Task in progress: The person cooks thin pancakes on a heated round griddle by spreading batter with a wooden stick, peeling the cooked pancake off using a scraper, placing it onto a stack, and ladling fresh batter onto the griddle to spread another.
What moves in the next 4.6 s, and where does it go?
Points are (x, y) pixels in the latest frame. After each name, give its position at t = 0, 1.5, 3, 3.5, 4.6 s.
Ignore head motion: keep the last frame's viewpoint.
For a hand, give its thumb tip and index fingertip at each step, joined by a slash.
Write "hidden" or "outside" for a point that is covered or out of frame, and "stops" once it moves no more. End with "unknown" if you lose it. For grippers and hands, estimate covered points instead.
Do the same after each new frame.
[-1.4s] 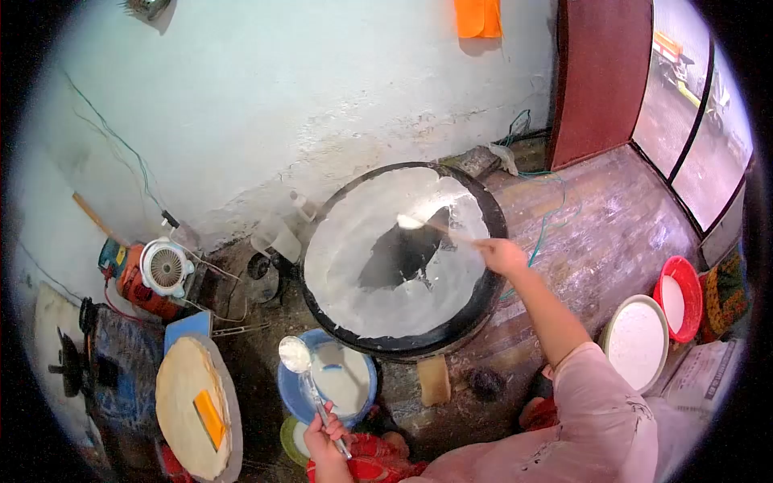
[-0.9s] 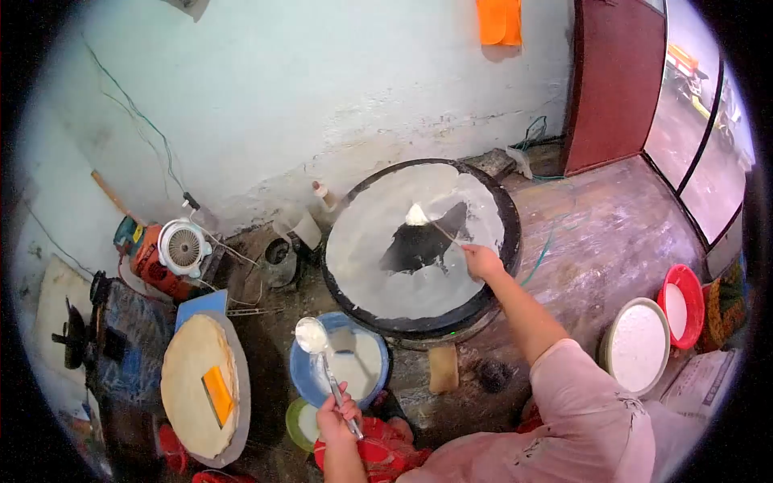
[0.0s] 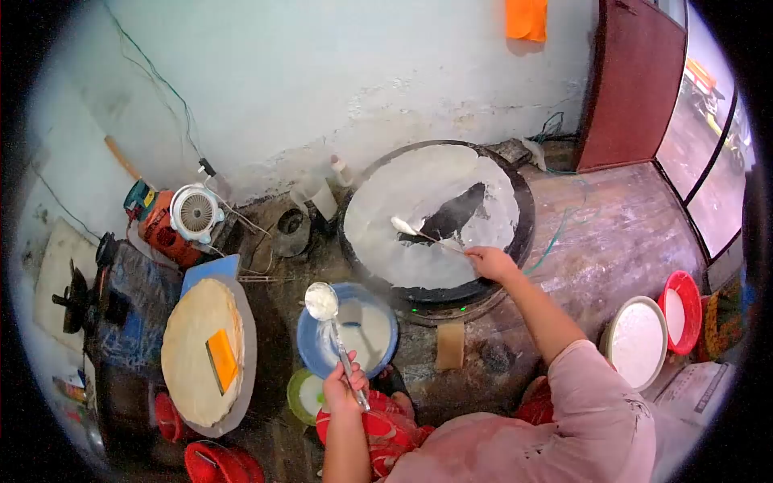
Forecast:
wooden spreading stick: (440, 244) (491, 230) (464, 260) (441, 282) (518, 261)
metal ladle: (335, 334) (342, 335) (349, 338) (347, 344) (346, 345)
right hand: (473, 255)/(468, 250) (512, 268)/(509, 255) (493, 280)/(489, 273) (478, 320)/(469, 302) (543, 291)/(538, 286)

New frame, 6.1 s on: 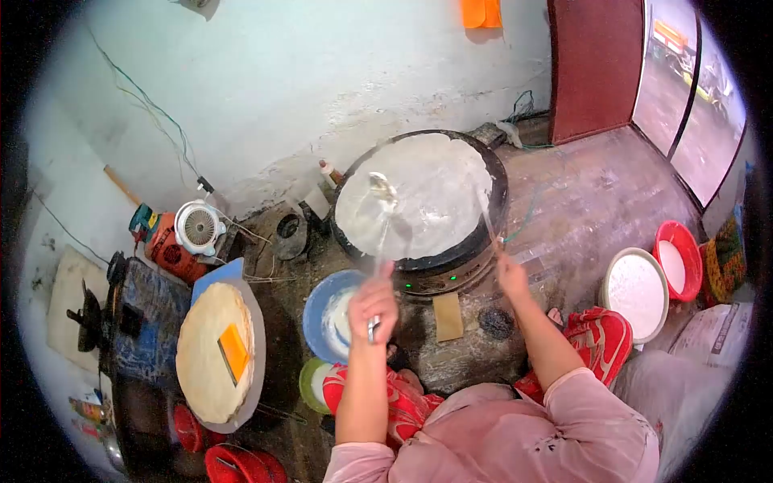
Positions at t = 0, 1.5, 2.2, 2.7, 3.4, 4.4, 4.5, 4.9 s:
wooden spreading stick: (488, 221) (440, 241) (429, 222) (443, 225) (440, 224) (465, 214) (461, 208) (460, 191)
metal ladle: (383, 235) hidden (352, 337) stops
left hand: (371, 280)/(391, 263) (328, 279)/(330, 269) (393, 268)/(401, 265) (396, 272)/(405, 267) (396, 272)/(405, 267) stops
right hand: (492, 261)/(492, 253) (458, 283)/(464, 243) (456, 250)/(455, 237) (471, 252)/(470, 240) (469, 246)/(465, 240) (485, 241)/(481, 235) (486, 236)/(480, 228) (476, 218)/(474, 212)

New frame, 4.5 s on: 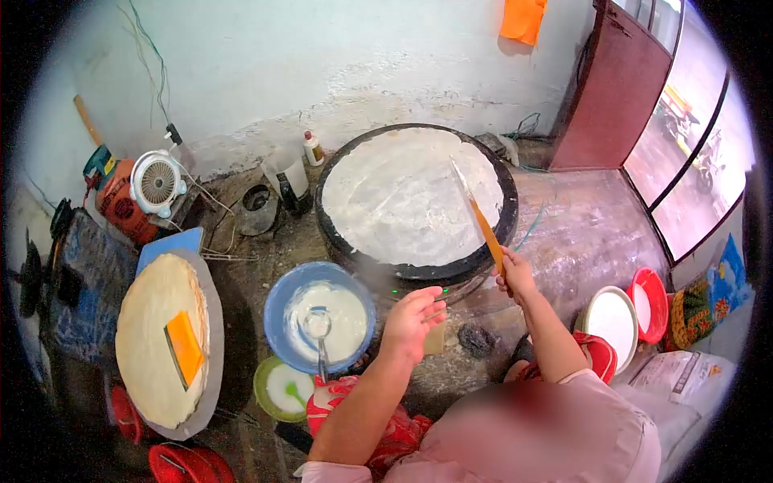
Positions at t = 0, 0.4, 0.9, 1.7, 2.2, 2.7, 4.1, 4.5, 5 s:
wooden spreading stick: (482, 221) (478, 201) (494, 212) (405, 277) (365, 331) (302, 375) (303, 379) (290, 374) (361, 316)
green spatula: (297, 395) (297, 395) (297, 395) (297, 395) hidden hidden (279, 402) (283, 402) (289, 371)
left hand: (429, 295)/(434, 289) (429, 294)/(435, 289) (432, 295)/(439, 289) (445, 306)/(453, 301) (227, 344)/(227, 324) (329, 417)/(320, 416) (295, 426)/(297, 431) (307, 432)/(310, 431) (308, 406)/(316, 406)
right hand: (505, 257)/(498, 246) (492, 234)/(487, 226) (507, 252)/(504, 243) (465, 326)/(455, 319) (438, 358)/(431, 339) (326, 367)/(320, 363) (338, 364)/(332, 366) (321, 362)/(308, 365) (439, 334)/(424, 323)

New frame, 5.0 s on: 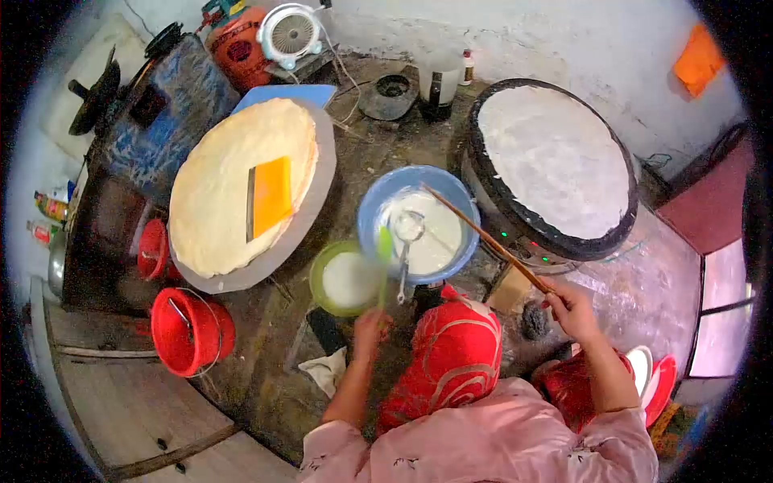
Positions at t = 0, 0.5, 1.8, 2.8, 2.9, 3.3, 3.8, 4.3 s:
wooden spreading stick: (490, 242) (567, 217) (544, 237) (538, 240) (539, 244) (508, 259) (490, 250) (476, 267)
green spatula: (384, 263) (504, 258) (465, 229) (462, 231) (460, 230) (457, 245) (415, 246) (361, 252)
left hand: (379, 307)/(386, 312) (493, 262)/(494, 264) (445, 258)/(450, 265) (453, 266)/(454, 269) (444, 269)/(441, 267) (430, 296)/(427, 276) (409, 294)/(399, 280) (371, 301)/(375, 296)
right hand: (551, 296)/(545, 278) (601, 302)/(600, 282) (591, 310)/(592, 291) (582, 307)/(582, 290) (581, 306)/(579, 291) (555, 306)/(551, 293) (539, 302)/(536, 289) (517, 307)/(513, 293)

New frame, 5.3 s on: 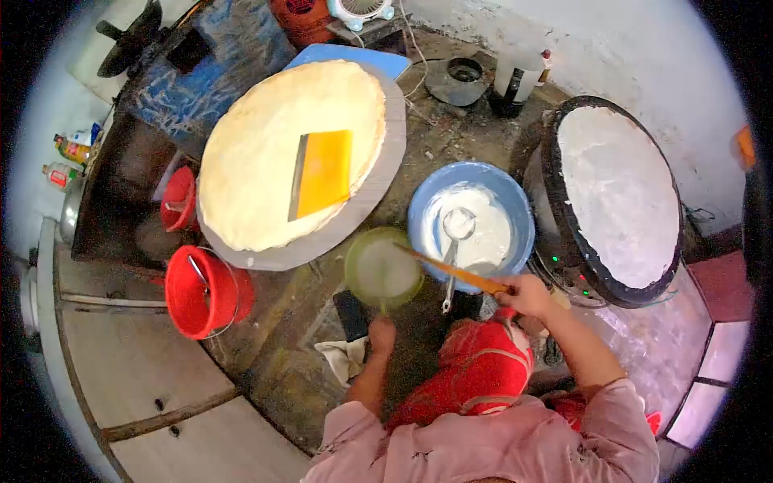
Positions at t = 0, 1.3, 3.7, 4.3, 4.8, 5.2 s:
wooden spreading stick: (457, 273) (497, 243) stops
orange scraper: (321, 174) (393, 169) (542, 128) (657, 256) (672, 291) (596, 303)
left hand: (391, 319)/(386, 322) (383, 219)/(375, 211) (571, 270)/(551, 245) (557, 341)/(556, 317) (536, 362)/(529, 339) (548, 366)/(548, 344)
right hand: (501, 298)/(495, 282) (566, 340)/(578, 319) (566, 116)/(551, 101) (665, 267)/(676, 257) (673, 295)/(680, 296) (611, 315)/(625, 305)

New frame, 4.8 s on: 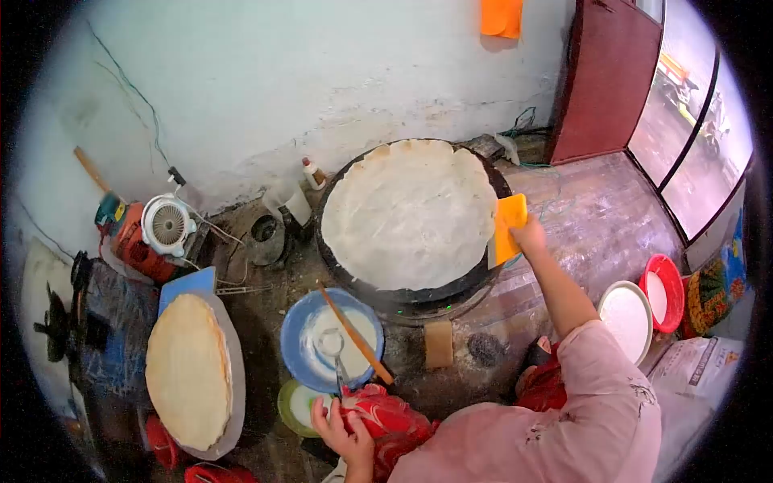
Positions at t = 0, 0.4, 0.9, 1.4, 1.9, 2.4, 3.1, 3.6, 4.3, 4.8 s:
orange scraper: (507, 229) (422, 324) (383, 304) (410, 293) (427, 284) (393, 233) (479, 290) (486, 325) (324, 225) (171, 371)
thin round pancake: (409, 215) (409, 215) (409, 215) (409, 215) (407, 197) (410, 181) (404, 234) (390, 237) (294, 286) (151, 368)
left hand: (350, 414)/(336, 404) (359, 412)/(346, 400) (360, 407)/(349, 393) (370, 326)/(352, 299) (393, 239)/(392, 242) (383, 169)/(379, 169) (376, 310)/(372, 289) (315, 260)/(315, 257) (179, 287)/(179, 284) (110, 418)/(99, 413)
right hand: (510, 231)/(521, 222) (439, 321)/(448, 302) (412, 310)/(397, 303) (442, 298)/(426, 287) (449, 292)/(433, 285) (402, 237)/(393, 235) (506, 297)/(497, 280) (476, 272)/(470, 253) (299, 178)/(291, 169) (147, 313)/(125, 313)

